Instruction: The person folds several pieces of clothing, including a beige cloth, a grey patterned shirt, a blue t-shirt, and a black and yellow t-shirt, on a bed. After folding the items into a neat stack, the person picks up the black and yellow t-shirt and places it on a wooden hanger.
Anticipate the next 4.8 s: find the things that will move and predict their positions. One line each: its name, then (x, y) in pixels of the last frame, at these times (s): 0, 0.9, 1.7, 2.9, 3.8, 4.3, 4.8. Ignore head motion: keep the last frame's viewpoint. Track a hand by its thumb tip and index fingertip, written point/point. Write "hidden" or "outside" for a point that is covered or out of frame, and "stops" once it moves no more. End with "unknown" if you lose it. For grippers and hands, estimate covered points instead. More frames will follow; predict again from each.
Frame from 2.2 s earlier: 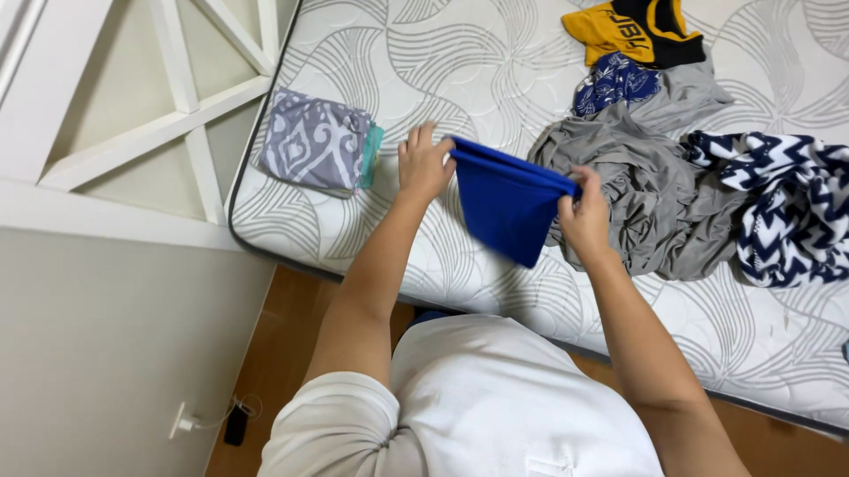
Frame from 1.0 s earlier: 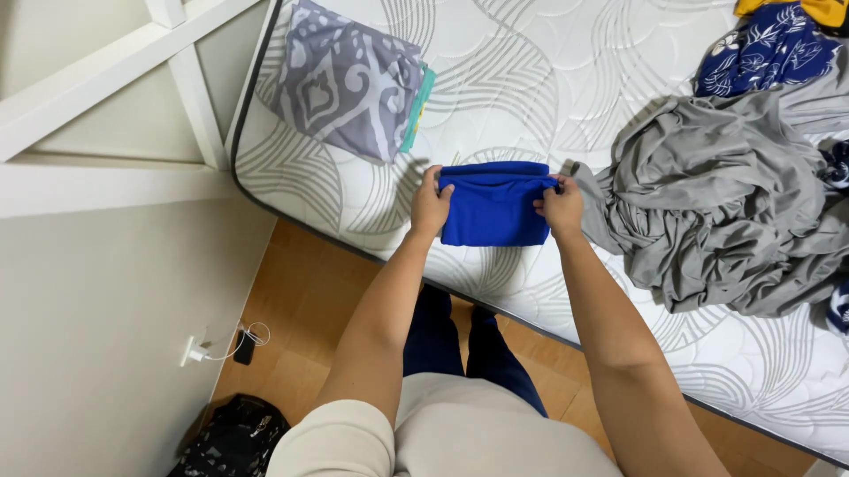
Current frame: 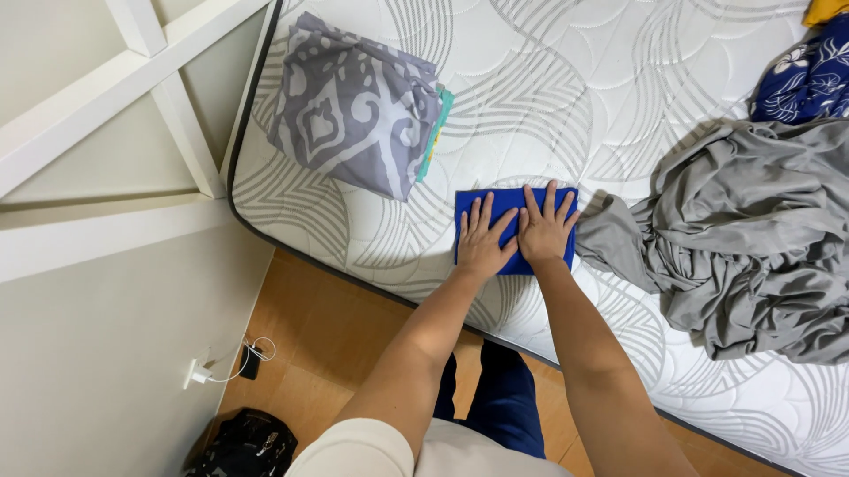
plain blue t-shirt: (515, 231) (452, 263) (310, 164) outside stops
left hand: (515, 241)/(516, 209) (390, 284)/(393, 260) (193, 210)/(193, 180) (538, 225)/(551, 210) (702, 216)/(725, 204) (800, 185)/(809, 165) (841, 148)/(834, 123)
right hand: (521, 210)/(527, 187) (483, 307)/(486, 269) (331, 266)/(326, 211) (617, 265)/(641, 242) (727, 269)/(745, 253) (786, 238)/(794, 221) outside

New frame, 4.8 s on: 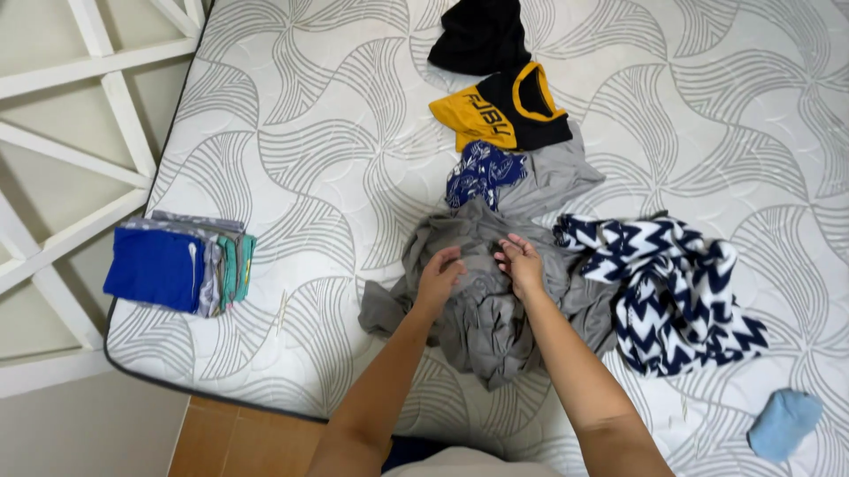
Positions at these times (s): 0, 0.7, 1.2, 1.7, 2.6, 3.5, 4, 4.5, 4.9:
black and yellow t-shirt: (501, 113) (501, 113) (473, 129) (456, 210) (388, 336) (405, 329) (405, 355) (383, 367) (351, 336)
left hand: (460, 263)/(458, 248) (459, 225)/(448, 203) (451, 218)/(448, 207) (457, 240)/(436, 212) (357, 310)/(369, 315) (374, 340)/(388, 340) (392, 362)/(378, 343) (286, 354)/(307, 342) (174, 313)/(202, 298)
right hand: (506, 244)/(509, 234) (488, 163)/(500, 155) (488, 143)/(480, 138) (486, 225)/(471, 210) (443, 323)/(461, 299) (458, 315)/(458, 302) (412, 305)/(413, 302) (352, 344)/(373, 303) (373, 366)/(383, 351)

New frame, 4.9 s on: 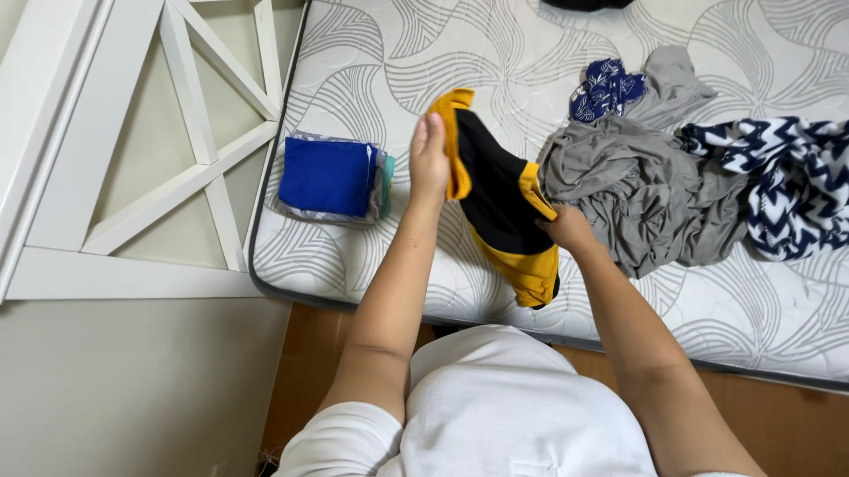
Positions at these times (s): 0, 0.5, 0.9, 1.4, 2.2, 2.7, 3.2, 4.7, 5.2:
black and yellow t-shirt: (504, 205) (528, 219) (527, 200) (512, 141) (500, 107) (498, 91) (502, 115) (467, 167) (492, 188)
left hand: (432, 115)/(448, 108) (515, 212)/(514, 196) (513, 150)/(519, 144) (460, 78)/(453, 73) (486, 168)/(490, 165) (502, 141)/(491, 124) (470, 141)/(467, 134) (459, 197)/(446, 178) (428, 194)/(429, 187)
right hand: (537, 222)/(543, 212) (580, 163)/(587, 159) (593, 170)/(602, 162) (592, 98)/(597, 97) (511, 182)/(514, 175) (504, 131)/(502, 134) (505, 147)/(505, 139) (518, 110)/(509, 114) (665, 91)/(665, 76)

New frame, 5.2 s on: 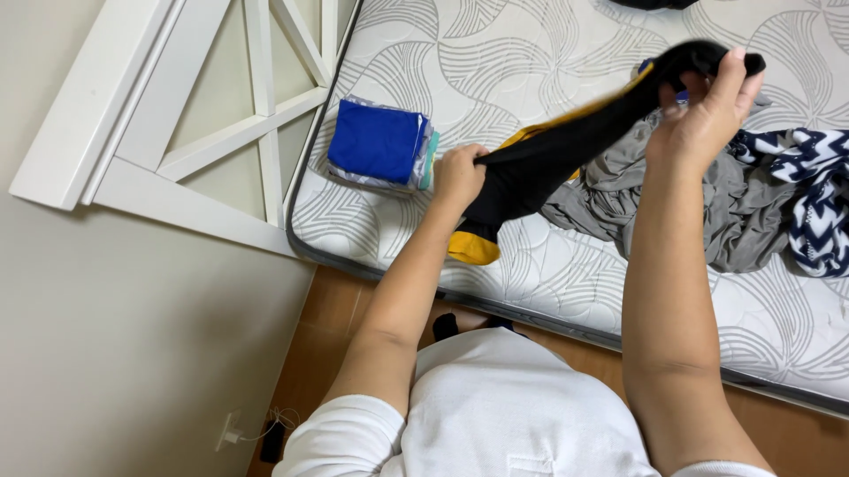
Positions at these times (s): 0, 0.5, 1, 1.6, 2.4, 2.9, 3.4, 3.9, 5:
black and yellow t-shirt: (550, 156) (551, 132) (547, 96) outside (541, 109) (551, 66) (534, 71) (540, 64) (634, 122)
left hand: (482, 162)/(484, 155) (504, 70)/(518, 38) (481, 23)/outside outside (481, 127)/(484, 115) (515, 20)/outside (466, 104)/(453, 97) (463, 84)/(460, 82) (488, 46)/(497, 32)
right hand: (745, 63)/(743, 52) (605, 138)/(619, 129) (624, 73)/(596, 73) (724, 7)/outside (594, 167)/(593, 170) (629, 72)/(627, 74) (584, 127)/(596, 132) (604, 101)/(605, 111) (787, 136)/(798, 119)

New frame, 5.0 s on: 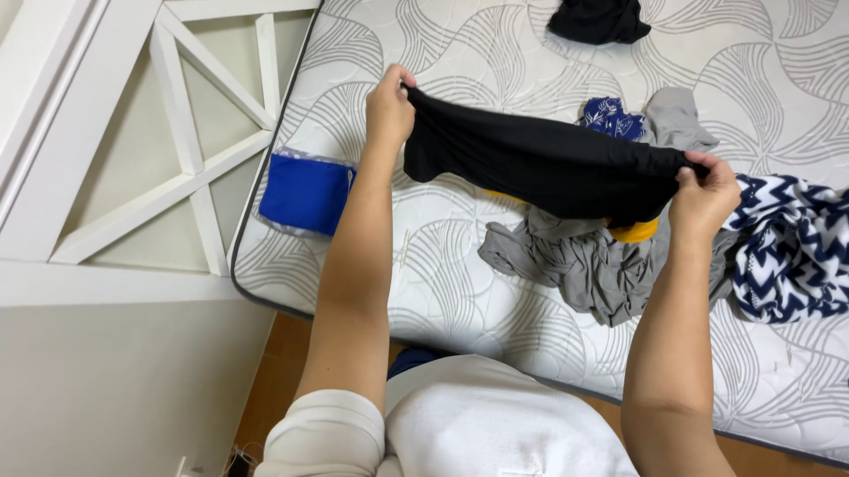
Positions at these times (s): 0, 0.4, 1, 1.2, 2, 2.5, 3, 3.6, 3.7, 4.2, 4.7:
black and yellow t-shirt: (544, 162) (548, 183) (530, 238) (536, 240) (589, 298) (537, 288) (526, 282) (526, 267) (529, 263) (530, 268) (526, 275)
left hand: (402, 94)/(408, 82) (418, 112)/(412, 73) (406, 137)/(407, 127) (413, 153)/(415, 144) (436, 228)/(438, 219) (439, 218)/(438, 214) (422, 242)/(420, 238) (433, 246)/(427, 245) (451, 250)/(445, 244) (447, 265)/(443, 251) (434, 265)/(432, 255)
right hand: (684, 171)/(690, 156) (705, 181)/(711, 175) (693, 228)/(689, 225) (691, 249)/(698, 233) (752, 317)/(763, 315) (659, 282)/(665, 281) (555, 264)/(551, 260) (430, 283)/(443, 256) (439, 270)/(446, 247) (470, 272)/(467, 261) (471, 271)/(477, 248)

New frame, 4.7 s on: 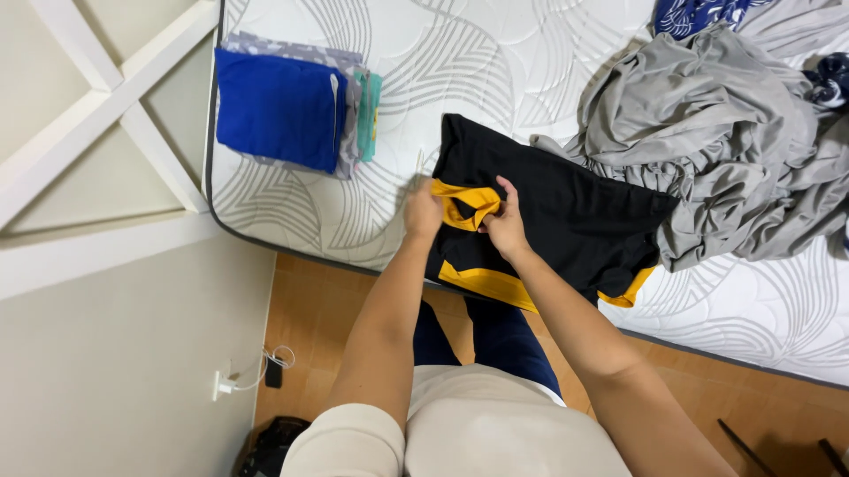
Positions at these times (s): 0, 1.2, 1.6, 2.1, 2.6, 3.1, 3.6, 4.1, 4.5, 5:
black and yellow t-shirt: (549, 219) (555, 224) (547, 220) (556, 223) (558, 221) (539, 211) (536, 206) (544, 184) (592, 186) (603, 187)
left hand: (439, 196)/(436, 182) (433, 148)/(445, 141) (432, 140)/(440, 135) (439, 136)/(443, 133) (483, 172)/(482, 170) (524, 221)/(524, 217) (575, 261)/(577, 257) (626, 283)/(618, 257) (679, 256)/(669, 249) (699, 257)/(688, 248)
right hand: (483, 213)/(493, 184) (424, 230)/(424, 218) (409, 235)/(403, 223) (413, 236)/(408, 233) (524, 253)/(523, 245) (619, 269)/(638, 259) (623, 278)/(645, 283) (635, 255)/(630, 254) (689, 244)/(685, 246) (707, 243)/(718, 234)

